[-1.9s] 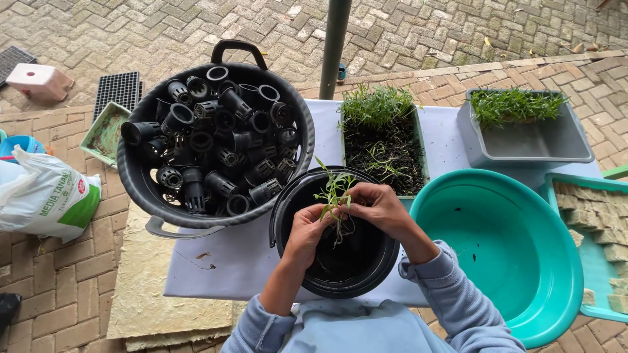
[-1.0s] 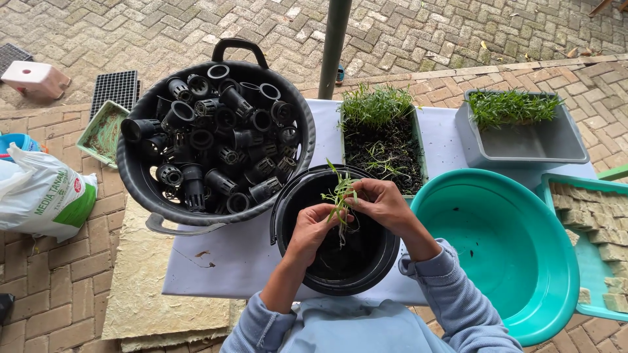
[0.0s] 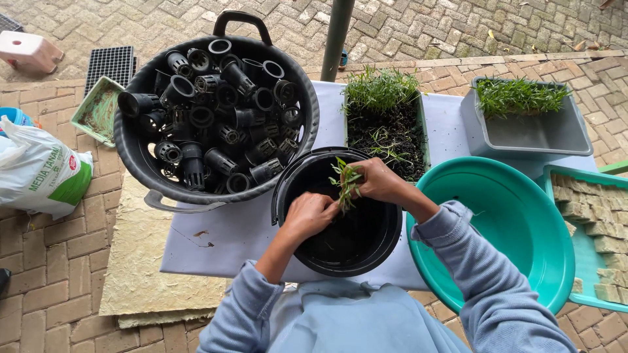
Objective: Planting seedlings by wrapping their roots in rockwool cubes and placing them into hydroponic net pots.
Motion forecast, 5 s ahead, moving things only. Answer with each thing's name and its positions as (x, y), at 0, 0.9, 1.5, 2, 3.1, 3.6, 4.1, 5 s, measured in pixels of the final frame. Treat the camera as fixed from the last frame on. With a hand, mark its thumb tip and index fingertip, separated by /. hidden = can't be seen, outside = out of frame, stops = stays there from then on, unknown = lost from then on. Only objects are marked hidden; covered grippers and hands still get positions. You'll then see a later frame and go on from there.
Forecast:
bunch of green seedlings: (345, 184) (344, 175) (482, 170) (467, 201) (461, 210) (473, 212) (467, 218) (465, 211)
left hand: (338, 203)/(330, 206) (332, 233)/(331, 224) (327, 235)/(323, 227) (415, 238)/(418, 230) (468, 228)/(464, 225) (478, 235)/(477, 232) (471, 237)/(468, 231) (470, 230)/(465, 231)
right hand: (346, 194)/(343, 183) (349, 185)/(342, 176) (464, 180)/(469, 168) (468, 207)/(465, 197) (479, 233)/(472, 227) (479, 239)/(475, 225) (482, 246)/(475, 232) (475, 234)/(470, 223)

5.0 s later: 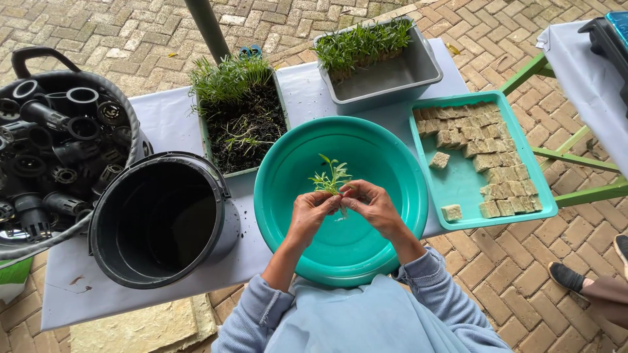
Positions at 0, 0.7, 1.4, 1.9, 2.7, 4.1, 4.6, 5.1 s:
bunch of green seedlings: (332, 180) (334, 177) (318, 167) (304, 174) (307, 177) (308, 181) (310, 181) (317, 182)
tan rockwool cube: (439, 160) (439, 160) (425, 157) (423, 140) (336, 191) (334, 195) (332, 182) (332, 184)
left hand: (339, 197)/(341, 199) (334, 192)/(330, 187) (324, 179)/(323, 175) (311, 185)/(309, 180) (311, 190)/(308, 187) (316, 195)/(316, 190) stops
right hand: (345, 200)/(341, 191) (357, 214)/(356, 199) (423, 150)/(423, 140) (409, 143)/(423, 133) (331, 203)/(330, 195) (329, 195)/(325, 189) (325, 193)/(333, 167) (324, 195)/(325, 179)

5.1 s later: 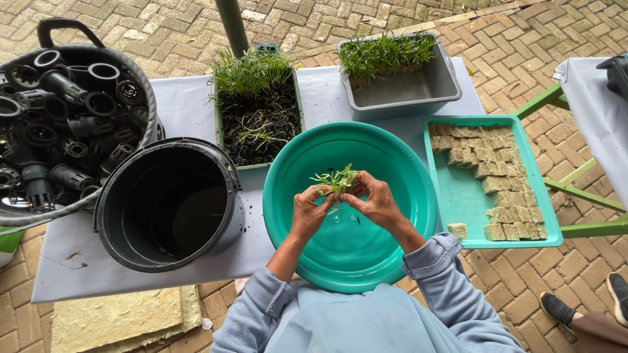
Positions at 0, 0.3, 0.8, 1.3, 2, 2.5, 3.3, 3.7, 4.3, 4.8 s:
bunch of green seedlings: (337, 182) (337, 182) (338, 182) (333, 180) (335, 181) (330, 175) (329, 178) (324, 175) (322, 174) (333, 174)
tan rockwool cube: (352, 186) (351, 189) (350, 189) (346, 191) (347, 189) (341, 198) (337, 196) (339, 196) (338, 195) (343, 197)
right hand: (342, 197)/(345, 181) (345, 198)/(347, 182) (341, 199)/(345, 190) (352, 194)/(348, 189) (349, 190)/(354, 185) (347, 198)/(347, 193) (344, 196)/(345, 193) (344, 203)/(346, 192) (345, 197)/(338, 195) (347, 196)/(344, 191)

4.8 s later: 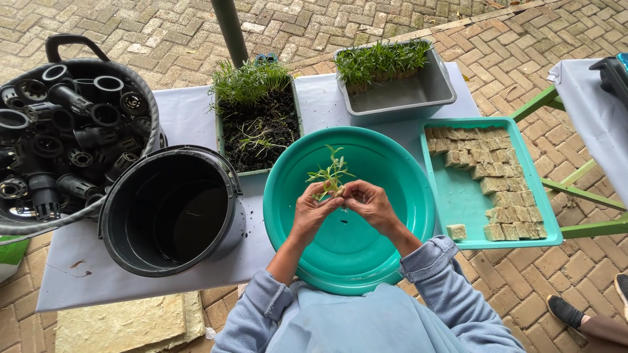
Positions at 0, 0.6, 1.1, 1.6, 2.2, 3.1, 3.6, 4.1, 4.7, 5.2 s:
bunch of green seedlings: (331, 177) (349, 186) (358, 184) (363, 183) (355, 192) (367, 180) (432, 46) (393, 75) (387, 78) (387, 77)
tan rockwool cube: (341, 200) (341, 201) (345, 203) (346, 203) (340, 201) (352, 196) (414, 63) hidden hidden (394, 96)
left hand: (339, 199)/(336, 184) (341, 204)/(338, 199) (348, 211)/(347, 200) (344, 207)/(347, 200) (340, 203)/(340, 197) (347, 211)/(343, 203) (317, 209)/(316, 205) (321, 204)/(320, 201) (322, 207)/(320, 204) (323, 211)/(321, 210)
right hand: (345, 200)/(342, 194) (346, 195)/(343, 190) (346, 196)/(344, 197) (351, 192)/(348, 193) (342, 208)/(338, 196) (352, 199)/(348, 197) (419, 61)/(417, 59) (392, 90)/(399, 92) (389, 98)/(393, 95) (394, 105)/(390, 93)

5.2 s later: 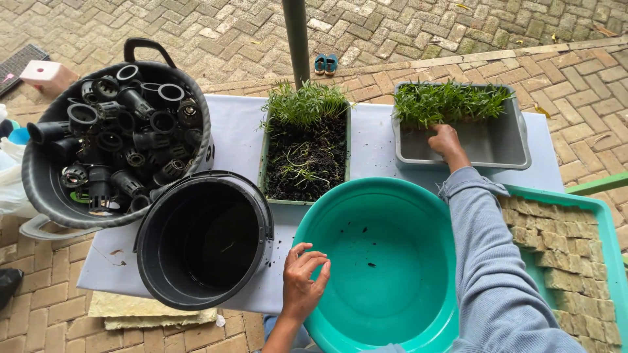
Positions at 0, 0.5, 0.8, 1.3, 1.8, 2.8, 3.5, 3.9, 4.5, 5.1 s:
green seedling with white roots: hidden hidden hidden hidden (343, 104) (353, 102) (327, 128) (216, 207) (217, 199) (208, 223)
left hand: (328, 264)/(326, 262) (329, 268)/(327, 267) (327, 267)/(325, 268) (259, 267)/(257, 264) (219, 260)/(219, 258) (222, 262)/(223, 260) (218, 264)/(219, 262) (236, 255)/(234, 237) (267, 266)/(264, 256) (196, 236)/(201, 227)
right hand: (433, 138)/(431, 124) (424, 139)/(427, 135) (375, 180)/(372, 172) (337, 145)/(336, 143) (335, 119)/(337, 111) (345, 114)/(349, 113) (324, 133)/(322, 132) (217, 217)/(213, 213) (226, 211)/(225, 206) (206, 233)/(207, 225)

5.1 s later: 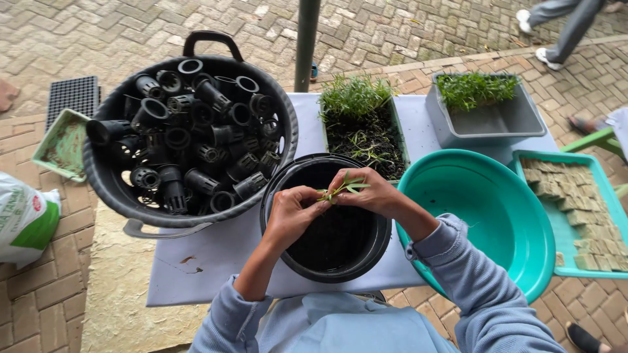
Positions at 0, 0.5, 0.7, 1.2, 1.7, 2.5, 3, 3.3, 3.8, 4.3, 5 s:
green seedling with white roots: (336, 192) (329, 210) (324, 207) (318, 204) (318, 208) (288, 201) (295, 203) (299, 208) (307, 210) (314, 204) (305, 205)
green seedling with white roots: hidden hidden hidden (375, 99) (383, 94) (314, 221) (313, 211) (316, 199) (315, 202) (320, 199) (311, 200)
left hand: (329, 204)/(327, 196) (331, 222)/(327, 219) (325, 216)/(321, 216) (319, 212)/(318, 212) (319, 217)/(318, 216) (302, 210)/(303, 212) (306, 213)/(305, 212) (309, 215)/(308, 212) (316, 223)/(315, 217) (315, 216)/(313, 214) (308, 214)/(307, 211)
right hand: (335, 201)/(331, 195) (345, 219)/(332, 212) (363, 158)/(354, 152) (368, 107)/(371, 101) (384, 95)/(384, 96) (326, 219)/(325, 211) (319, 212)/(314, 208) (320, 205)/(317, 203) (317, 218)/(318, 213) (339, 201)/(334, 193) (368, 111)/(366, 103)

